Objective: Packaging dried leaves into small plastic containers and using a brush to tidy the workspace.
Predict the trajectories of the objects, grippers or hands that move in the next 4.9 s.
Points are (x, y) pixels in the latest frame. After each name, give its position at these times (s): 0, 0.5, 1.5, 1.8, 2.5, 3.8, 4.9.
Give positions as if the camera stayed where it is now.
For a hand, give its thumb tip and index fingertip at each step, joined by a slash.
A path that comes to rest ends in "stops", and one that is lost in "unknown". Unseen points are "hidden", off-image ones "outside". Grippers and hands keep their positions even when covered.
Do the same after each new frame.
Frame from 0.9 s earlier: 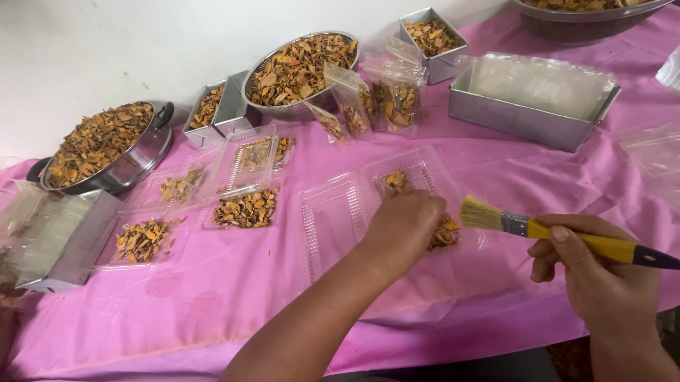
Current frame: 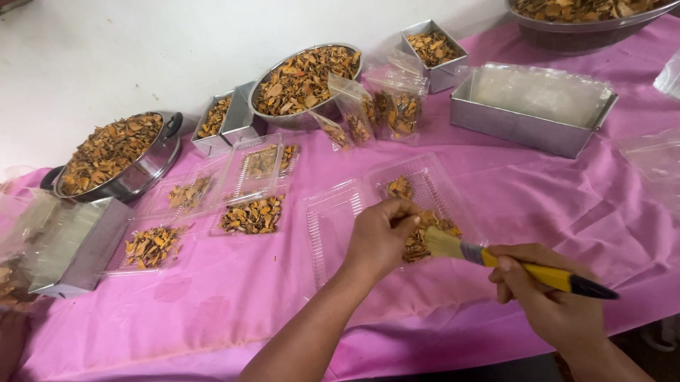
yellow-handled paintbrush: (504, 262) (543, 221) (561, 222) (563, 224) (560, 227) (547, 232) (536, 233)
left hand: (418, 219)/(424, 219) (413, 226)/(415, 222) (388, 173)/(395, 180) (392, 211)/(406, 207) (423, 240)/(429, 237) (397, 242)/(407, 250) (378, 234)/(389, 234)
right hand: (505, 263)/(492, 252) (548, 231)/(532, 227) (568, 218)/(550, 211) (575, 220)/(555, 210) (573, 221)/(554, 212) (557, 226)/(538, 218) (544, 228)/(528, 219)

